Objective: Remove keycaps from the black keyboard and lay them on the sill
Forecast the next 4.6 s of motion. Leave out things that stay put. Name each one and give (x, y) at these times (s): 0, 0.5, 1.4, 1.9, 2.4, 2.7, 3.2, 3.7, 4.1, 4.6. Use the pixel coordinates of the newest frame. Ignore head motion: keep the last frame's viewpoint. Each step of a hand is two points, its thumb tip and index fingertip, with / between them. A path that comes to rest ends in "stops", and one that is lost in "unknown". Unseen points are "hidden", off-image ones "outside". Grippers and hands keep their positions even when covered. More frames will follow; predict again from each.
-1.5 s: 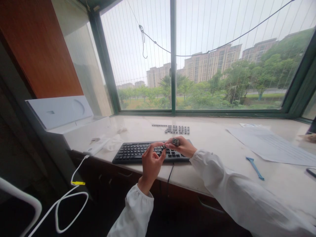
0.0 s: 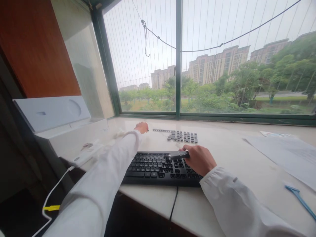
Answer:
dark grey keycap puller: (178, 155) (176, 159) (176, 159) (176, 159) (177, 158) (177, 159) (176, 159) (177, 159) (177, 157) (182, 150)
left hand: (147, 132)/(147, 130) (151, 130)/(151, 129) (151, 130)/(152, 129) (152, 130)/(152, 128) (150, 131)/(150, 129) (151, 131)/(152, 128) (151, 130)/(152, 129) (151, 130)/(152, 129) (147, 127)/(147, 127) (121, 144)/(123, 144)

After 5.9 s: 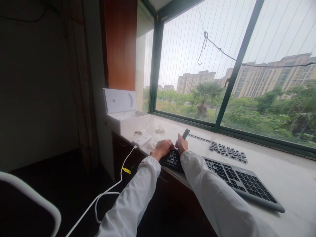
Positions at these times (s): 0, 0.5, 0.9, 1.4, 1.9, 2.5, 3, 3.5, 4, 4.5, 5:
dark grey keycap puller: hidden hidden (184, 135) (183, 135) (214, 146) (260, 162) (257, 164) (257, 164) (257, 164) (250, 162) (250, 163)
small black keycap: hidden hidden hidden hidden (166, 144) (166, 143) (167, 144) (166, 141) (170, 140) (174, 138) (181, 138)
left hand: (173, 148)/(174, 149) (174, 149)/(173, 147) (173, 148)/(173, 147) (173, 148)/(173, 148) (171, 145)/(171, 144) (172, 146)/(171, 143) (173, 147)/(170, 143) (170, 143)/(170, 141) unknown

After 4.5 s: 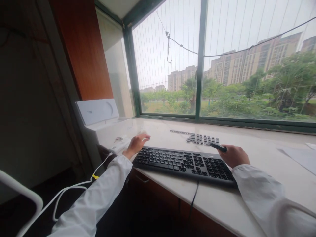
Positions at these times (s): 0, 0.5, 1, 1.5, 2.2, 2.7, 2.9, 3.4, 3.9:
small black keycap: (148, 138) (155, 137) hidden hidden (169, 130) stops
left hand: (149, 140)/(151, 138) (155, 137)/(155, 136) (163, 131)/(163, 131) (168, 129)/(168, 129) (168, 130)/(169, 130) (169, 130)/(170, 129) (168, 130)/(170, 129) (161, 127)/(161, 127) (146, 134)/(146, 137)

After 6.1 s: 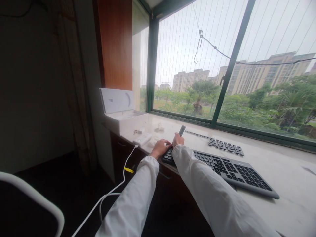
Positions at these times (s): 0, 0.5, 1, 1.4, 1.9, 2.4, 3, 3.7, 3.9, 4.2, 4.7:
dark grey keycap puller: (181, 132) (181, 133) (181, 133) (181, 133) (187, 129) (195, 125) (223, 139) (257, 157) stops
left hand: (171, 146)/(171, 145) (171, 145)/(171, 145) (171, 146)/(171, 145) (171, 146)/(171, 145) (171, 146)/(171, 145) (166, 139)/(167, 140) (169, 143)/(169, 142) (172, 146)/(170, 143) (173, 146)/(169, 143) (171, 145)/(169, 142) (168, 142)/(168, 140)

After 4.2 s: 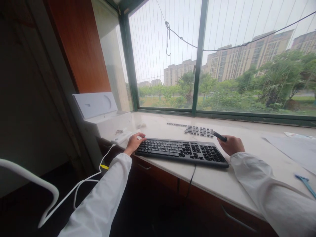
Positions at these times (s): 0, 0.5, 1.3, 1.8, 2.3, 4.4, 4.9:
small black keycap: (141, 138) (141, 136) (140, 134) (141, 135) (140, 136) hidden (167, 123)
left hand: (146, 138)/(145, 136) (143, 136)/(144, 135) (142, 134)/(142, 134) (143, 135)/(143, 135) (143, 136)/(143, 135) (165, 122)/(166, 122) (165, 123)/(167, 123)

